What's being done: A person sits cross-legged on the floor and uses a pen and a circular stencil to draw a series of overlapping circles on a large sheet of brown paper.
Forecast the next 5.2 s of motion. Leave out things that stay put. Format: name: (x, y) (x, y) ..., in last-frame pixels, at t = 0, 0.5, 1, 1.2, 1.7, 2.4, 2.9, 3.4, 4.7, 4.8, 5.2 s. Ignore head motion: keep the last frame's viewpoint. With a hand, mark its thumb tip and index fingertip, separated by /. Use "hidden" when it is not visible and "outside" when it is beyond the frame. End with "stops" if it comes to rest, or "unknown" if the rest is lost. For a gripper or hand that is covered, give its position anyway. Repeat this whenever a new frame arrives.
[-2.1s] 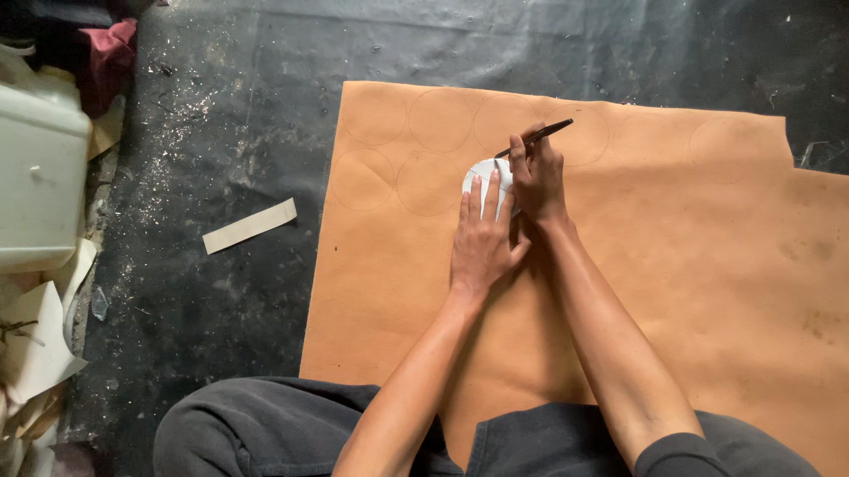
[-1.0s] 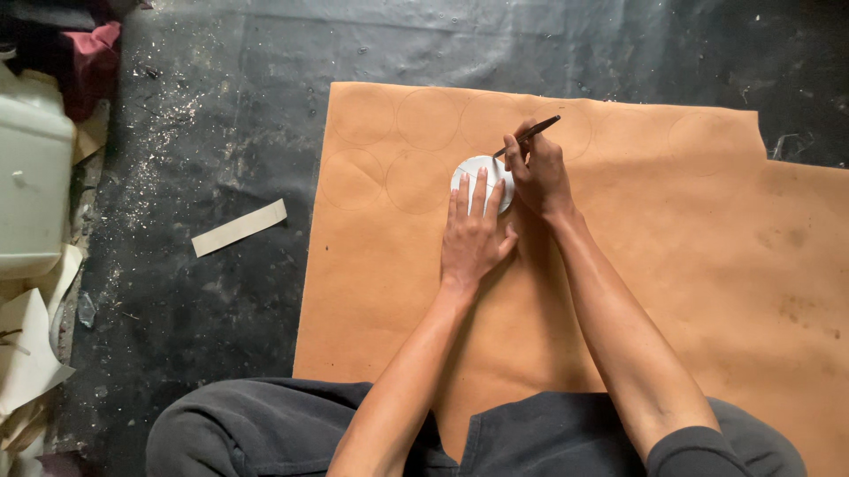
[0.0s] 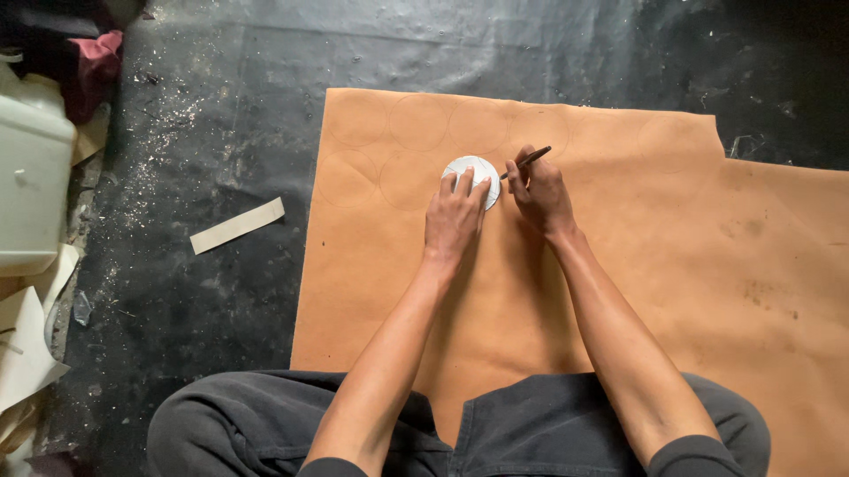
black pen: (525, 163) (520, 178) (504, 188) (491, 192) (477, 189) (466, 192) (464, 195) (554, 130) (460, 160) stops
left hand: (482, 209)/(489, 188) (476, 207)/(485, 200) (470, 204)/(485, 200) (471, 207)/(481, 204) (466, 196)/(476, 195) (472, 181)/(477, 187) (465, 184)/(470, 188) (492, 212)/(480, 192) (498, 235)/(481, 201) stops
right hand: (509, 170)/(516, 179) (505, 187)/(513, 197) (489, 200)/(498, 209) (476, 205)/(482, 210) (465, 209)/(472, 211) (454, 205)/(462, 207) (449, 199)/(457, 207) (531, 132)/(530, 143) (447, 172)/(452, 175) stops

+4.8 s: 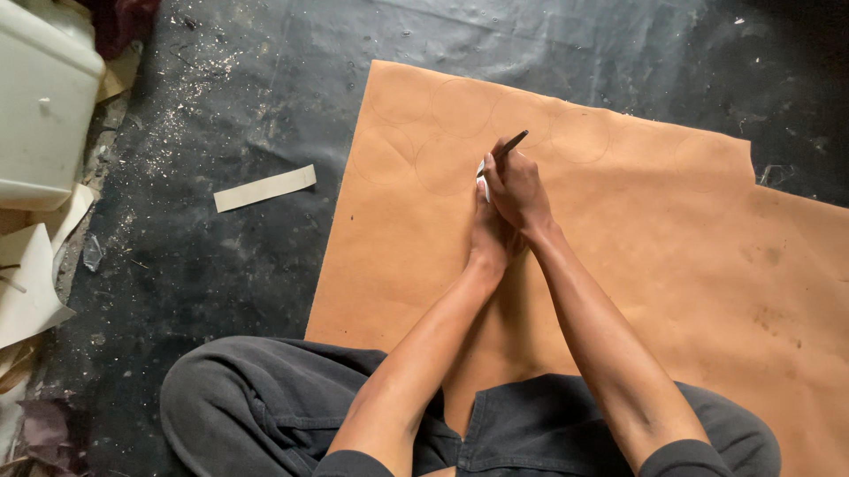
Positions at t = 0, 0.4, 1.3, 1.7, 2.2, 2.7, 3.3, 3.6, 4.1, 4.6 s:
black pen: (503, 151) (500, 151) (512, 123) (525, 119) (543, 124) (626, 140) (645, 207) (609, 223) (607, 224) (608, 200)
white circular stencil: (500, 180) (503, 178) (505, 180) (506, 178) (507, 177) (522, 214) (579, 193) (583, 196) (578, 195) (576, 194)
left hand: (529, 230)/(516, 196) (529, 232)/(517, 198) (537, 231)/(519, 193) (537, 234)/(518, 184) (538, 230)/(520, 181) (546, 271)/(538, 224) (593, 241)/(598, 203) (584, 240)/(593, 202) (579, 241)/(588, 194) (577, 240)/(589, 194)
right hand: (489, 163)/(493, 168) (486, 167)/(491, 172) (499, 139)/(502, 145) (513, 134)/(514, 142) (531, 137)/(532, 147) (603, 141)/(592, 143) (636, 212)/(621, 206) (600, 229)/(591, 212) (596, 230)/(587, 211) (597, 208)/(596, 206)

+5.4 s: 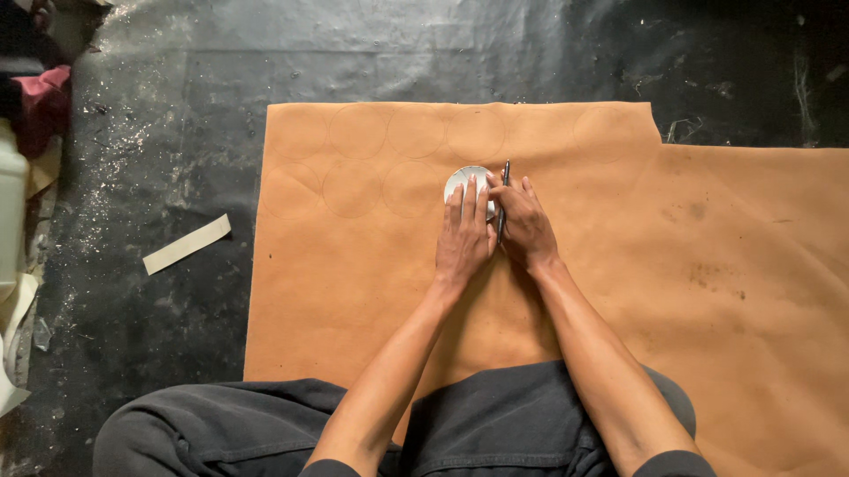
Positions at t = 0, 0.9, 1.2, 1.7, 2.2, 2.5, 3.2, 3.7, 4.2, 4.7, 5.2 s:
black pen: (503, 200) (521, 154) (502, 142) (495, 145) (493, 147) (498, 147) (510, 151) (517, 158) (526, 170) (522, 187) (502, 198)
left hand: (491, 235)/(486, 193) (491, 236)/(485, 191) (490, 236)/(485, 192) (491, 235)/(485, 193) (491, 237)/(485, 193) (492, 237)/(485, 193) (492, 234)/(484, 193) (492, 233)/(485, 193) (484, 227)/(486, 194) (483, 201)/(481, 207) (472, 211)/(484, 202)
right hand: (494, 215)/(490, 209) (503, 160)/(500, 158) (485, 152)/(486, 151) (480, 161)/(481, 160) (479, 162)/(480, 161) (485, 162)/(487, 159) (497, 166)/(499, 163) (506, 173)/(508, 171) (512, 185)/(516, 184) (510, 203)/(513, 203) (490, 218)/(495, 217)

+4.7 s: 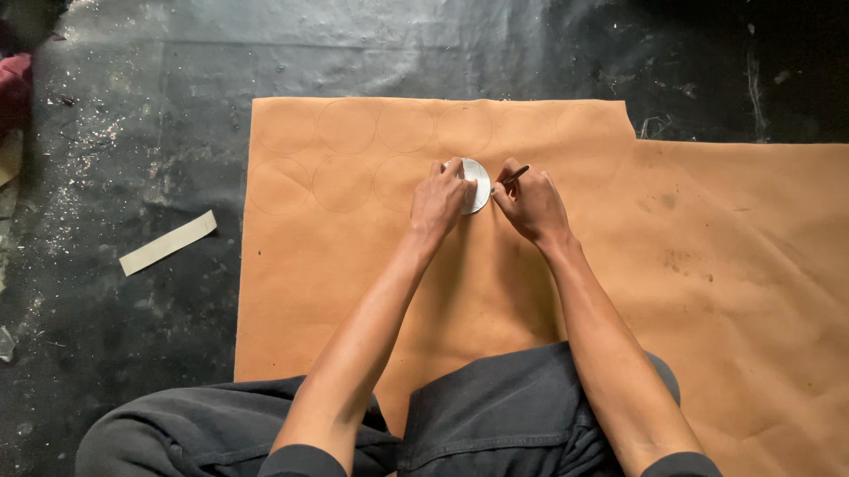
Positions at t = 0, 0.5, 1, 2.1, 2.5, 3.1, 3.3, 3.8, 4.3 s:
black pen: (511, 179) (492, 190) (477, 194) (441, 209) (450, 217) (471, 139) (461, 145) (454, 146) (452, 139)
left hand: (472, 193)/(470, 200) (461, 203)/(473, 195) (461, 208)/(470, 196) (462, 190)/(463, 181) (459, 194)/(459, 188) (486, 219)/(470, 188) (473, 218)/(464, 203) (474, 219)/(467, 201) (481, 209)/(473, 188)
right hand: (499, 195)/(502, 195) (480, 209)/(485, 208) (462, 216)/(467, 214) (443, 208)/(440, 207) (443, 216)/(446, 220) (454, 161)/(453, 161) (446, 163)/(447, 163) stops

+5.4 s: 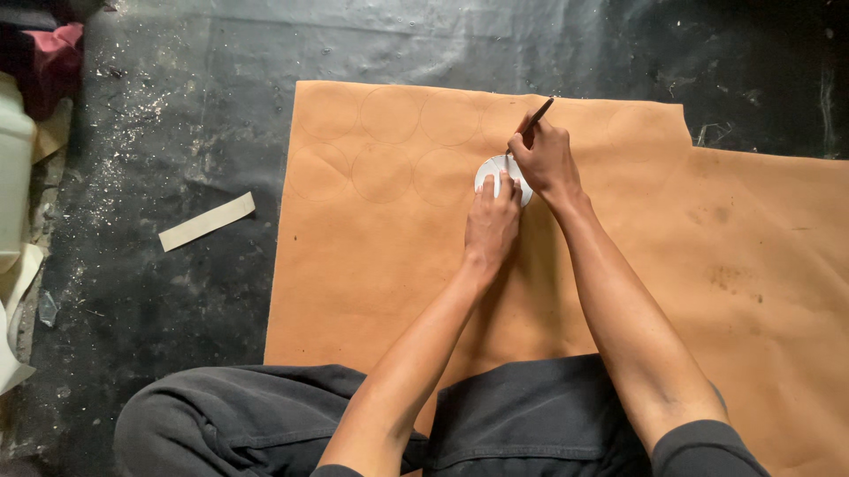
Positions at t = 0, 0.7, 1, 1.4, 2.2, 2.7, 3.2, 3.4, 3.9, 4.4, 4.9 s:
black pen: (529, 125) (592, 123) (678, 186) (594, 216) (579, 214) (634, 196) (641, 193) (648, 190) (667, 141) (630, 162) (619, 156)
white circular stencil: (504, 182) (509, 188) (558, 205) (575, 196) (567, 192) stops
left hand: (512, 208)/(519, 187) (517, 218)/(521, 196) (574, 246)/(581, 215) (552, 212)/(570, 174) (538, 191)/(536, 161) (588, 230)/(592, 189) (602, 235)/(601, 193) (598, 235)/(600, 194) (593, 232)/(590, 193) stops
right hand: (516, 143)/(519, 145) (570, 133)/(568, 130) (653, 193)/(637, 188) (589, 226)/(579, 217) (573, 226)/(569, 220) (628, 202)/(614, 202) (634, 198)/(620, 198) (640, 193)/(624, 190) (654, 141)/(642, 138) (604, 167)/(603, 165) (594, 163)/(595, 160)

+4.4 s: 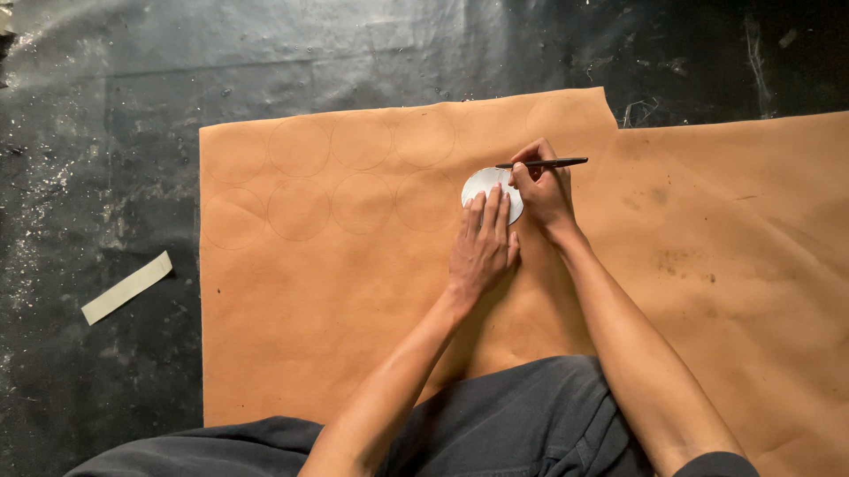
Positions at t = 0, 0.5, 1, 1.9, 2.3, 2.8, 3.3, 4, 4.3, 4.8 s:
black pen: (541, 163) (529, 158) (523, 157) (513, 160) (515, 155) (526, 154) (541, 158) (558, 178) (548, 192) (525, 204)
left hand: (515, 241)/(506, 202) (518, 242)/(507, 202) (519, 242)/(507, 203) (519, 242)/(505, 206) (518, 240)/(504, 205) (497, 217)/(505, 192) (494, 218)/(504, 195) (494, 217)/(503, 198) (489, 224)/(499, 206) (489, 223)/(500, 207)
right hand: (516, 173)/(516, 170) (506, 169)/(507, 166) (504, 169)/(505, 168) (495, 173)/(494, 171) (495, 171)/(497, 169) (507, 169)/(510, 168) (522, 175)/(525, 175) (536, 195)/(542, 198) (533, 209)/(537, 211) (516, 225)/(520, 225)

